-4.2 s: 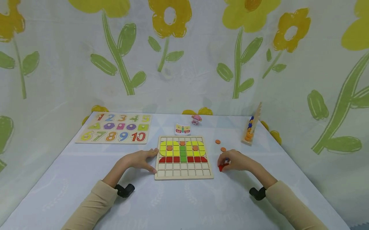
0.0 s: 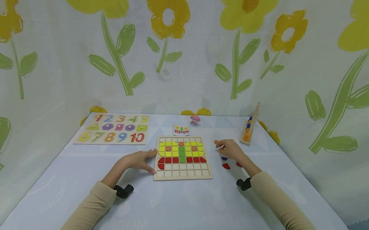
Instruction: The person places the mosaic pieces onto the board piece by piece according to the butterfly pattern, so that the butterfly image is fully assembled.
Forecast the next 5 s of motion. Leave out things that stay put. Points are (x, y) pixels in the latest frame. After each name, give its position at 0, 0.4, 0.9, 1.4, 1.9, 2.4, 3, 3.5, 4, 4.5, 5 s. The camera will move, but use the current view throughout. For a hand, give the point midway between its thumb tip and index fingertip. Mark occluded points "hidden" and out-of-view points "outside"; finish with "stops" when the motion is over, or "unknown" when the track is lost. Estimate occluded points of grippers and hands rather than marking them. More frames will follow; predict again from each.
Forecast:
orange round mosaic piece: (222, 150) (222, 150) (215, 148) (190, 156) (171, 165) (168, 166) stops
right hand: (216, 151) (220, 152) (213, 149) (188, 156) (169, 164) (166, 166) (177, 165) (207, 167) (225, 167) stops

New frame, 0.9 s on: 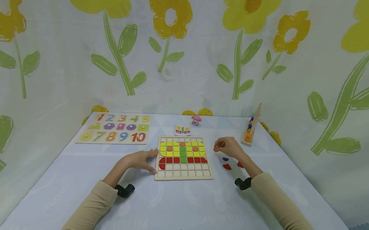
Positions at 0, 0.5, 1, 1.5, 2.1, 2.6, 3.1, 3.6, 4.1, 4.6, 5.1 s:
orange round mosaic piece: (216, 149) (191, 157) (173, 165) (169, 166) stops
red quarter-circle mosaic piece: (227, 167) (227, 167) (227, 167) (227, 167) (227, 167) (227, 166) (226, 166) (226, 166) (224, 167) (204, 165) (180, 166)
right hand: (214, 150) (189, 156) (170, 164) (167, 166) (178, 165) (208, 167) (226, 168) (225, 168) (224, 168) (201, 164) (178, 165)

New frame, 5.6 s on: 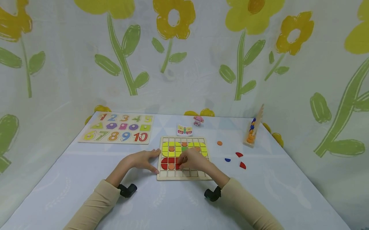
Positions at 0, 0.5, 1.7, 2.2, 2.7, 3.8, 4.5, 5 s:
blue semicircle mosaic piece: (228, 160) (228, 160) (218, 159) (191, 164) (185, 165) stops
red quarter-circle mosaic piece: (243, 165) (243, 165) (243, 165) (243, 165) (243, 165) (243, 165) (241, 165) (223, 163)
right hand: (176, 167) (190, 163) (216, 161) (190, 167) (184, 167) (241, 164) (239, 168) (222, 165)

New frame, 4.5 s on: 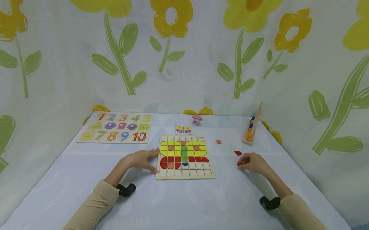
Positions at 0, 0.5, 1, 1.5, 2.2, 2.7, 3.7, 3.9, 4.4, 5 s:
red quarter-circle mosaic piece: (240, 164) (222, 162) (199, 161) (194, 165) stops
orange round mosaic piece: (219, 142) (219, 142) (219, 142) (219, 142) (219, 142) (219, 144) (220, 147) (217, 151) (202, 164) (199, 165)
right hand: (238, 167) (221, 164) (197, 162) (189, 164) (190, 163) (210, 144) (218, 148) (215, 150) (201, 163) (201, 163)

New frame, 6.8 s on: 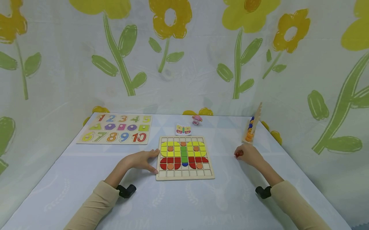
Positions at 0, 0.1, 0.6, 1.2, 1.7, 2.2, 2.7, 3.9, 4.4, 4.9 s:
red quarter-circle mosaic piece: (238, 154) (237, 154) (221, 159) (207, 163) stops
right hand: (235, 157) (234, 157) (221, 160) (205, 165) stops

